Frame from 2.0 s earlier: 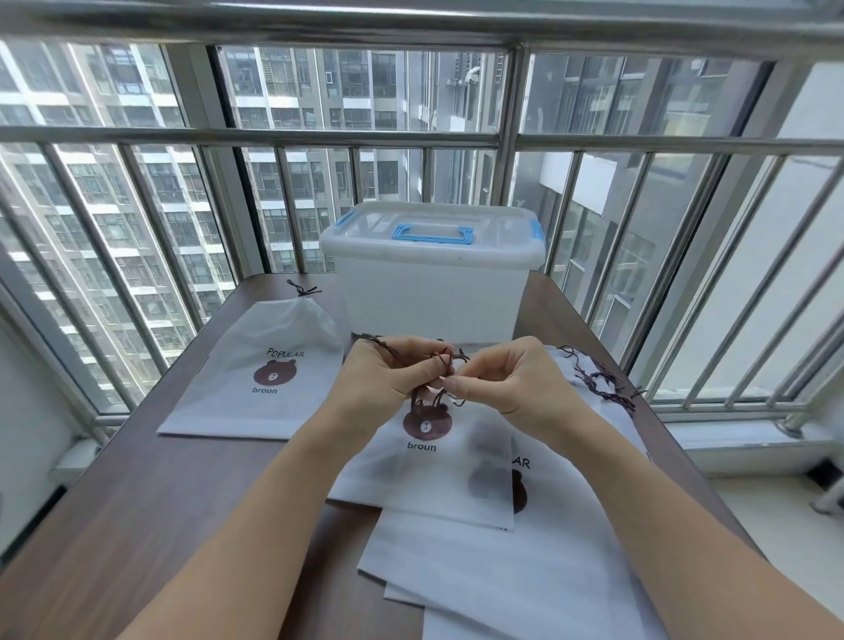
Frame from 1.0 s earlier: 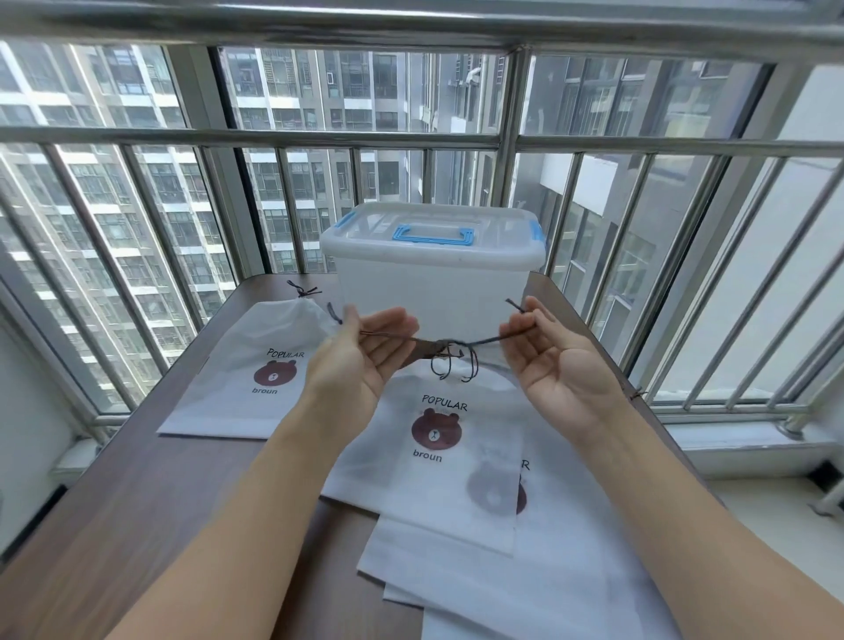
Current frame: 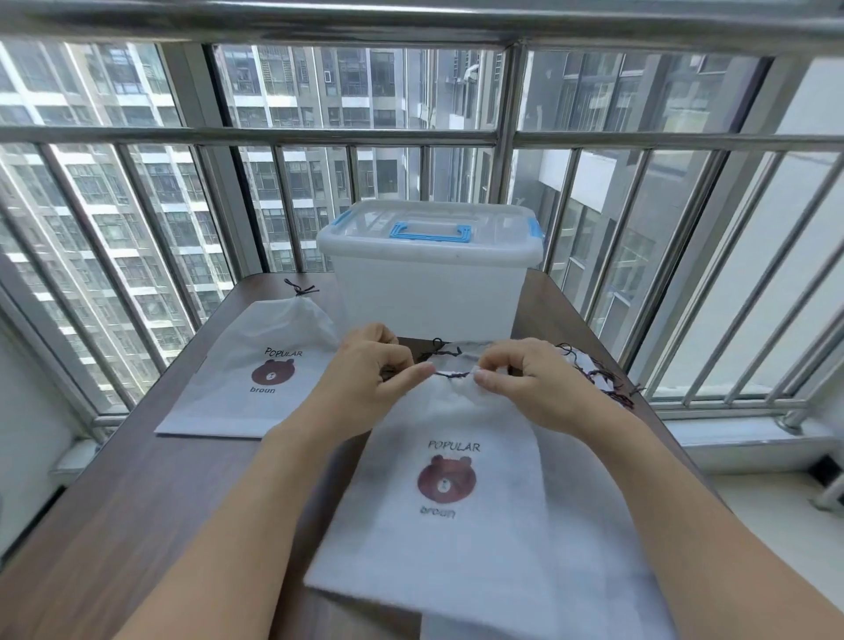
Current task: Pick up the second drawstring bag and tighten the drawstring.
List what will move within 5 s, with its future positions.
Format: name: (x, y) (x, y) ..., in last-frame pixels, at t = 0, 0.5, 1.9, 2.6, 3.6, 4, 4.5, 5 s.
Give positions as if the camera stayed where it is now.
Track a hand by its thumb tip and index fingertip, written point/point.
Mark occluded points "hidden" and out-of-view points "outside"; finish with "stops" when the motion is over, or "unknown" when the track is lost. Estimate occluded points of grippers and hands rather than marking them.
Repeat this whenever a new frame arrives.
white drawstring bag with brown bear print: (447, 480) (458, 509) (457, 509) (452, 513) (488, 509) (474, 531) (473, 525) (466, 535)
left hand: (434, 366)/(404, 395) (437, 347)/(449, 373) (435, 348)/(453, 353) (444, 354)/(460, 365) (449, 362)/(449, 396) (454, 369)/(472, 374) (455, 373)/(458, 359) (458, 374)/(460, 362)
right hand: (473, 374)/(486, 392) (458, 364)/(486, 398) (464, 363)/(448, 373) (457, 385)/(466, 395) (456, 358)/(456, 356) (475, 336)/(475, 342) (477, 343)/(473, 344) (481, 349)/(479, 359)

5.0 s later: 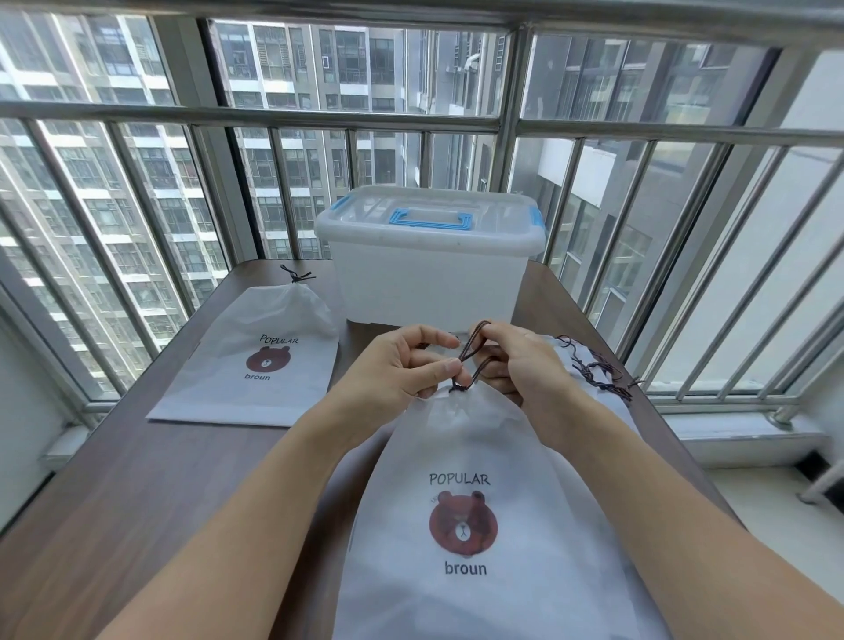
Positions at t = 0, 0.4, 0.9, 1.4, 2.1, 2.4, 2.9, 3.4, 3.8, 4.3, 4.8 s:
white drawstring bag with brown bear print: (463, 524) (455, 528) (458, 531) (469, 531) (476, 528) (479, 517) (479, 508) (476, 507) (479, 488) stops
left hand: (457, 363)/(459, 351) (454, 363)/(459, 360) (460, 365)/(466, 365) (462, 371)/(458, 370) (470, 390)/(469, 378) (437, 350)/(454, 374) (425, 332)/(453, 363) (460, 357)/(462, 364) (438, 348)/(445, 350) (432, 349)/(438, 347) (446, 347)/(449, 346)
right hand: (480, 338)/(478, 348) (480, 343)/(474, 355) (480, 334)/(484, 349) (477, 335)/(501, 353) (454, 356)/(452, 346) (459, 347)/(451, 346) (456, 356)/(458, 361) (449, 361)/(454, 373) (459, 367)/(452, 362) (468, 349)/(467, 361) (452, 367)/(456, 368)

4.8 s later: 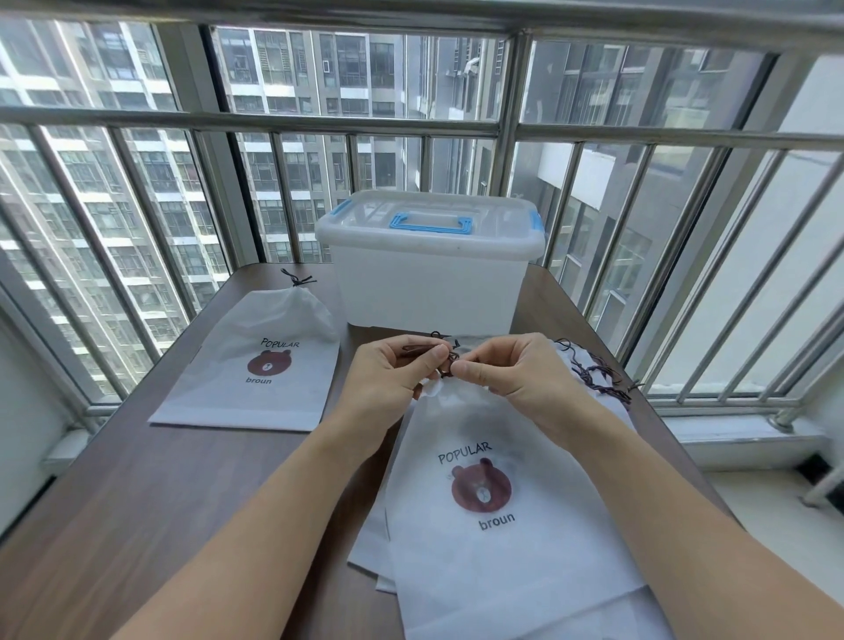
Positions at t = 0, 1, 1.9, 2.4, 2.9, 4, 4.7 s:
white drawstring bag with brown bear print: (481, 488) (481, 505) (468, 502) (449, 509) (444, 509) (448, 498) (434, 514)
right hand: (452, 370)/(457, 372) (466, 338)/(465, 361) (445, 369)/(460, 371) (449, 361)/(457, 347) (456, 364)/(459, 358) (450, 353)/(464, 367) (446, 375)/(442, 349)

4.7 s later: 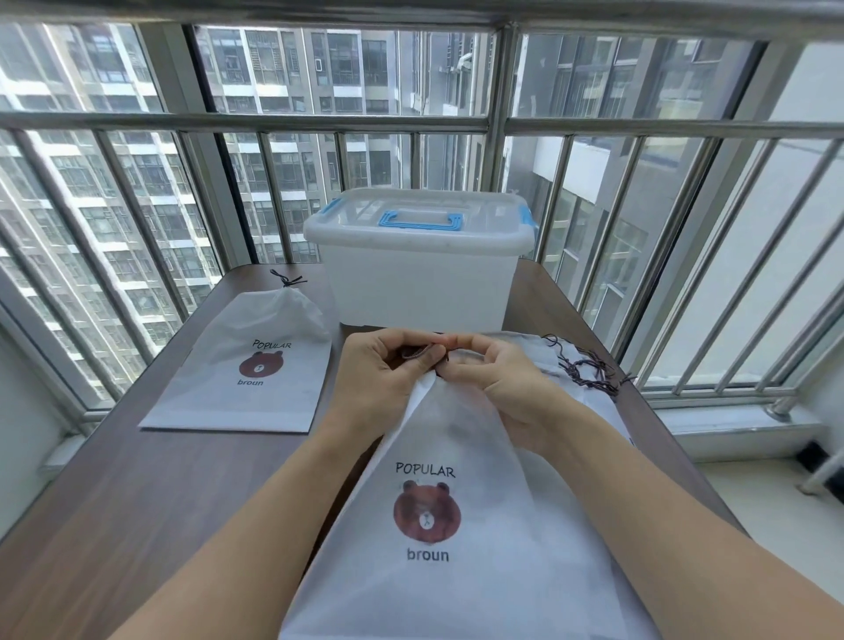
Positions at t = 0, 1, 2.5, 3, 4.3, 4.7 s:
white drawstring bag with brown bear print: (427, 512) (446, 508) (455, 502) (464, 496) (443, 507) (464, 502)
right hand: (437, 372)/(433, 346) (470, 356)/(466, 338) (439, 359)/(450, 347) (438, 360)/(445, 343) (461, 365)/(470, 372) (481, 332)/(452, 350)

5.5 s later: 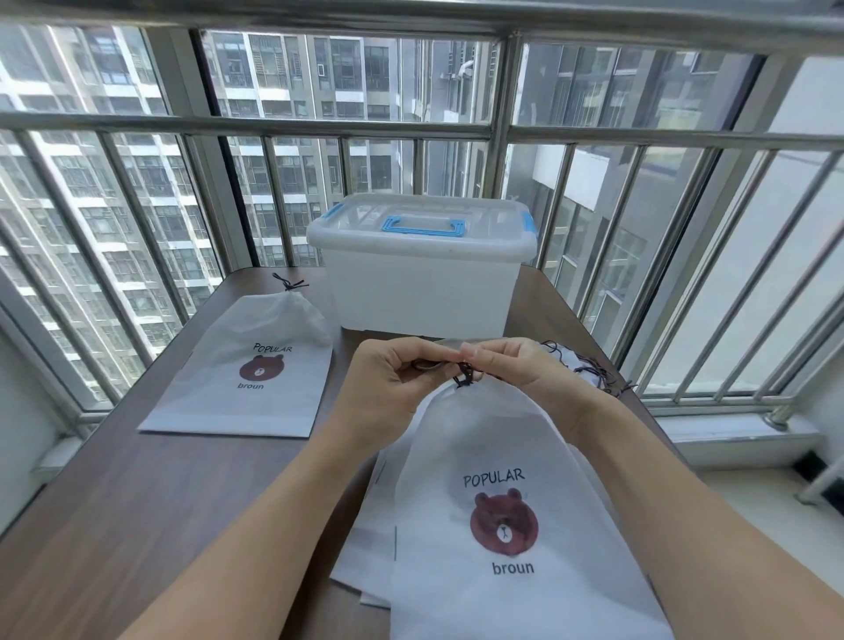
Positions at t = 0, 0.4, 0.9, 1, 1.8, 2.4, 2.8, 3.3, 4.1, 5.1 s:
white drawstring bag with brown bear print: (504, 523) (475, 510) (469, 514) (468, 510) (439, 490) (439, 488) (433, 489) (441, 475) (433, 490) (449, 490)
left hand: (455, 368)/(463, 350) (451, 362)/(459, 356) (438, 357)/(441, 331) (436, 350)/(438, 328) (456, 370)/(455, 361) (438, 363)/(442, 360) (439, 360)/(435, 340) (431, 355)/(427, 340) (443, 362)/(450, 341) (443, 354)/(462, 366)
right hand: (459, 353)/(455, 376) (448, 370)/(461, 373) (457, 357)/(464, 379) (460, 344)/(464, 371) (448, 355)/(444, 375) (449, 354)/(446, 371) (446, 348)/(439, 365) (460, 339)/(458, 363) (449, 346)/(439, 364) (453, 345)/(445, 358)

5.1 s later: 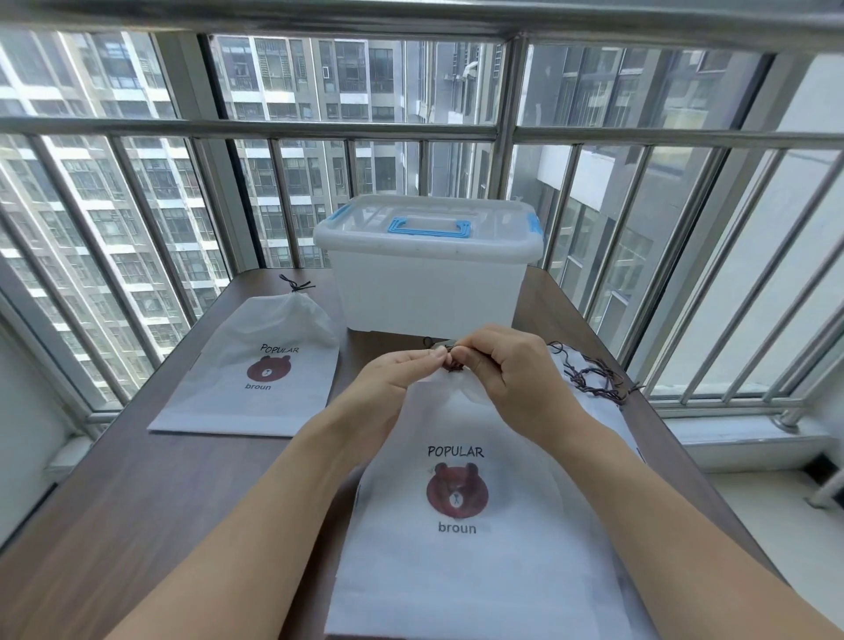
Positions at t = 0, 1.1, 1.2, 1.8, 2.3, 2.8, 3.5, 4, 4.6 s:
white drawstring bag with brown bear print: (456, 491) (445, 486) (445, 487) (450, 487) (448, 492) (440, 493) (445, 487) (450, 476) (427, 474)
left hand: (450, 355)/(469, 366) (457, 371)/(459, 340) (455, 373)/(459, 347) (440, 363)/(435, 344) (444, 352)/(447, 340) (446, 360)/(454, 345) (433, 346)/(445, 340) (405, 350)/(415, 353) (433, 356)/(427, 326)
right hand: (460, 345)/(452, 358) (457, 353)/(447, 362) (456, 355)/(446, 364) (459, 347)/(454, 359) (461, 343)/(453, 362) (463, 342)/(451, 366) (465, 341)/(454, 357) (480, 331)/(478, 355) (462, 369)/(469, 375)

